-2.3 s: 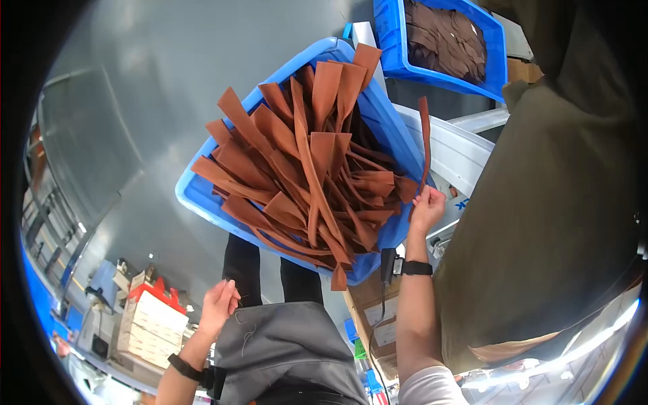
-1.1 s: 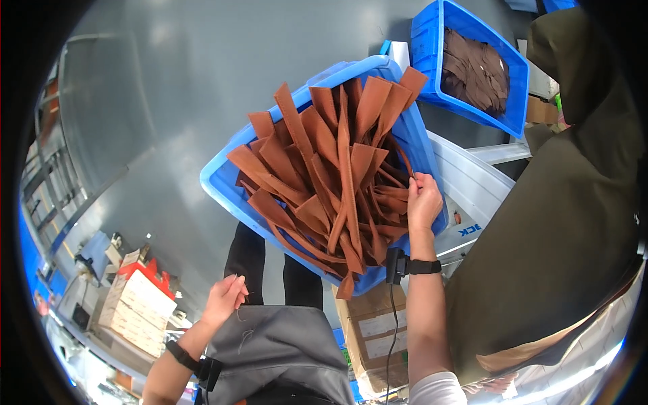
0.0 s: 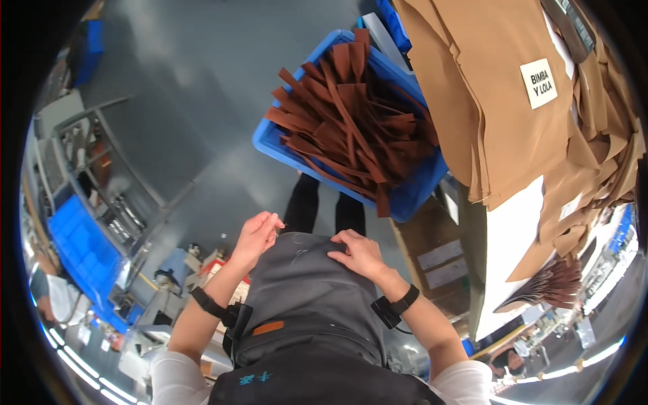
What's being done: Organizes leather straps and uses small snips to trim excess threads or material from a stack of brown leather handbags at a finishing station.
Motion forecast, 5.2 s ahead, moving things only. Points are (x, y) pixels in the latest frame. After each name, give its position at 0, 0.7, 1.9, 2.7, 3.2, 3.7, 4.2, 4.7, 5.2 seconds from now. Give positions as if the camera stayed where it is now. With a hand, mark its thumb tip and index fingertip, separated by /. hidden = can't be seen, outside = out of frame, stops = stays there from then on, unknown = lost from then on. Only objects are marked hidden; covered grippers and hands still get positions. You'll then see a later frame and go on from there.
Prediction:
tangle of thread scraps: hidden hidden (511, 321) (509, 300) (472, 328) hidden hidden hidden hidden
left hand: (274, 214)/(279, 227) (298, 260)/(297, 269) (443, 333)/(453, 328) (492, 288)/(510, 285) (436, 311)/(445, 313) (419, 305)/(431, 299) (445, 292)/(447, 286) (430, 307)/(431, 301) (424, 303)/(419, 291)
right hand: (329, 254)/(334, 240) (332, 300)/(339, 295) (451, 336)/(453, 335) (418, 331)/(422, 330) (405, 326)/(406, 324) (402, 332)/(405, 332) (402, 341)/(404, 341) (395, 343)/(398, 343) (389, 343)/(392, 343)

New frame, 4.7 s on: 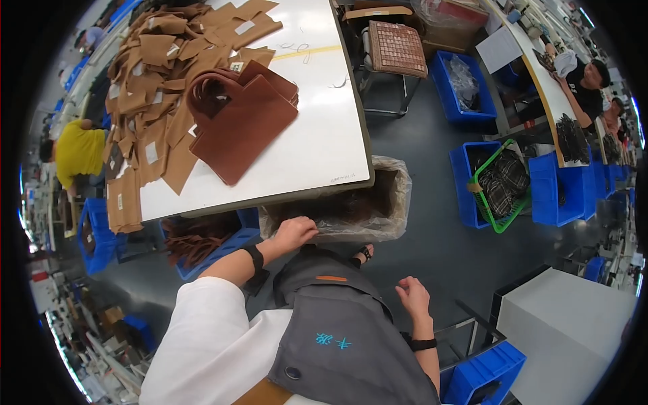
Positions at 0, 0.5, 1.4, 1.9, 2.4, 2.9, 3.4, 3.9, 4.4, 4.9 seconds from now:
waste bin with clear plastic liner: (339, 206) (339, 206) (339, 206) (339, 206) (335, 211) (337, 215) (334, 223) stops
left hand: (315, 233)/(313, 230) (331, 235)/(326, 234) (351, 199)/(347, 172) (349, 192)/(330, 178) (332, 229)/(316, 247) (348, 253)/(338, 253) (349, 262)/(338, 259) (341, 247)/(333, 250) (334, 250)/(323, 270) (301, 235)/(298, 237)
right hand: (398, 289)/(404, 284) (409, 294)/(415, 289) (432, 248)/(436, 243) (466, 214)/(468, 207) (423, 194)/(422, 180) (389, 161)/(388, 156) (390, 173)/(388, 172) (382, 169)/(379, 161) (406, 158)/(400, 150) (430, 137)/(425, 132)

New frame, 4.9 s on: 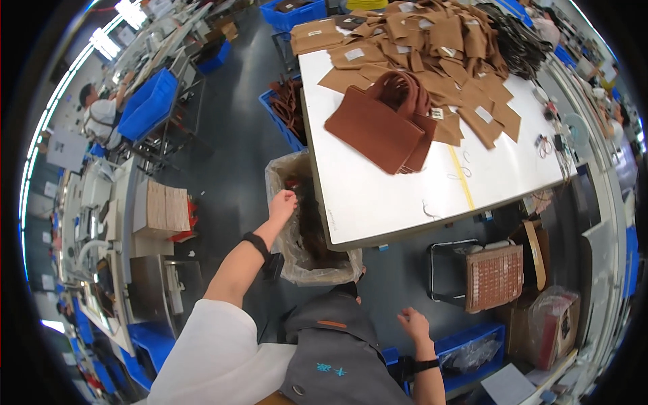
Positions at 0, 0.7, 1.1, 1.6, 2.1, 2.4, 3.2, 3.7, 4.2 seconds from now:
left hand: (294, 195)/(293, 194) (294, 190)/(292, 190) (296, 201)/(298, 201) (300, 221)/(299, 222) (308, 202)/(307, 201) (315, 207)/(315, 209) (326, 249)/(330, 245) (289, 217)/(281, 202) (260, 193)/(267, 197)
right hand: (397, 317)/(403, 313) (426, 322)/(430, 320) (431, 312)/(435, 310) (434, 300)/(438, 298) (312, 172)/(310, 162) (306, 158)/(305, 156) (291, 146)/(294, 146) (308, 154)/(306, 148) (375, 187)/(372, 179)

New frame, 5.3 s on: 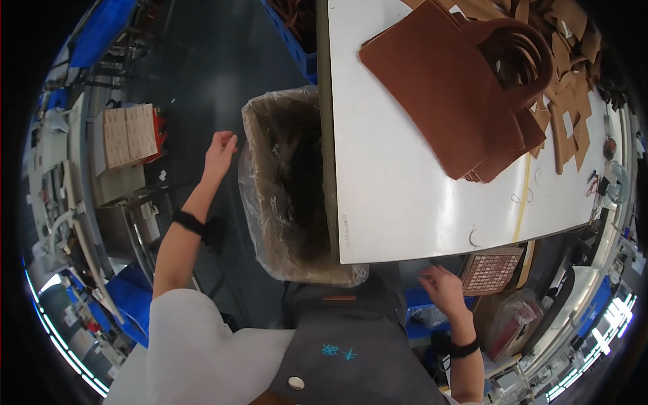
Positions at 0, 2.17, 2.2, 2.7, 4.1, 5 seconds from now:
stack of brown leather handbag panels: (461, 89) (461, 89) (461, 89) (461, 89) (461, 89) (341, 82)
left hand: (234, 137)/(231, 133) (315, 213)/(313, 184) (329, 218)/(333, 189) (439, 239)/(456, 210) (254, 199)/(245, 189) (305, 87)/(287, 62)
right hand: (420, 281)/(423, 274) (398, 271)/(404, 263) (403, 271)/(408, 263) (474, 280)/(476, 276) (507, 247)/(506, 246) (461, 241)/(461, 231)

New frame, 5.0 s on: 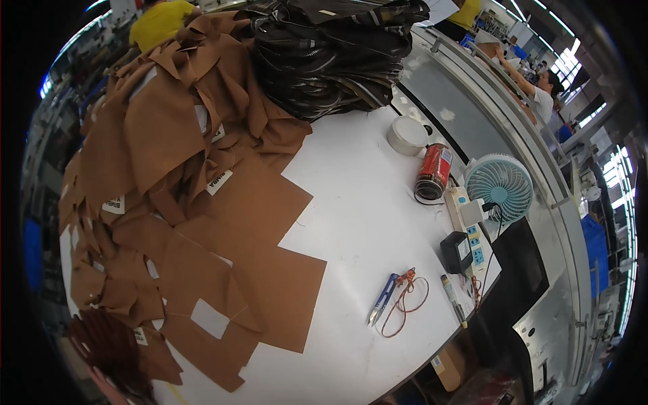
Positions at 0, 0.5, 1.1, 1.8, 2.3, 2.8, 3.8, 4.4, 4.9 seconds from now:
stack of brown leather handbag panels: (111, 354) (125, 356) outside outside outside stops
blue thread snips with braided cord: (383, 299) (383, 299) (383, 299) (355, 332) outside outside outside outside outside
left hand: (96, 367)/(86, 356) (115, 378)/(108, 368) outside outside (212, 404)/(184, 398) outside outside outside outside
right hand: (348, 391)/(344, 380) (354, 373)/(348, 363) (363, 369)/(358, 363) (366, 326)/(358, 323) outside outside outside outside outside

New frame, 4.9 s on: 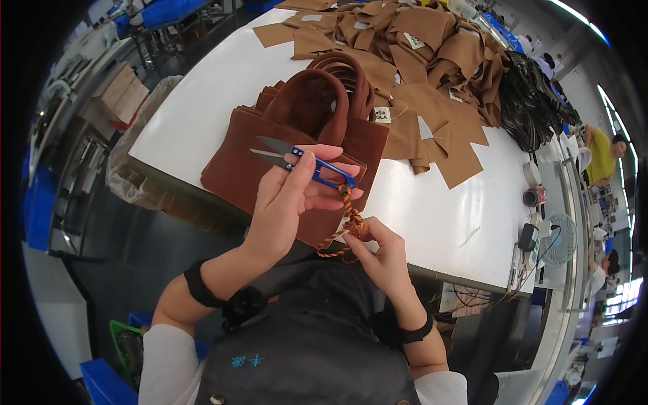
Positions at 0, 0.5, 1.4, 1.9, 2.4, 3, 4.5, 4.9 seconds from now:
single brown leather handbag panel: (283, 167) (283, 167) (283, 167) (290, 201) (300, 205) (298, 207) stops
blue thread snips with braided cord: (302, 162) (252, 161) (373, 197) (385, 199) (379, 201) (370, 218) (354, 201) (370, 196)
left hand: (302, 150)/(337, 149) (241, 146)/(264, 152) (340, 214)/(337, 170) (327, 217)/(320, 166) (329, 224)/(319, 200) (332, 206)/(321, 199) (330, 190)/(321, 180) (231, 143)/(219, 117)
right hand: (347, 237)/(353, 228) (435, 226)/(424, 232) (359, 215)/(370, 191) (370, 200)/(368, 190) (365, 202)/(372, 190) (368, 222)/(374, 208) (365, 207)/(369, 196) (360, 206)/(369, 194)

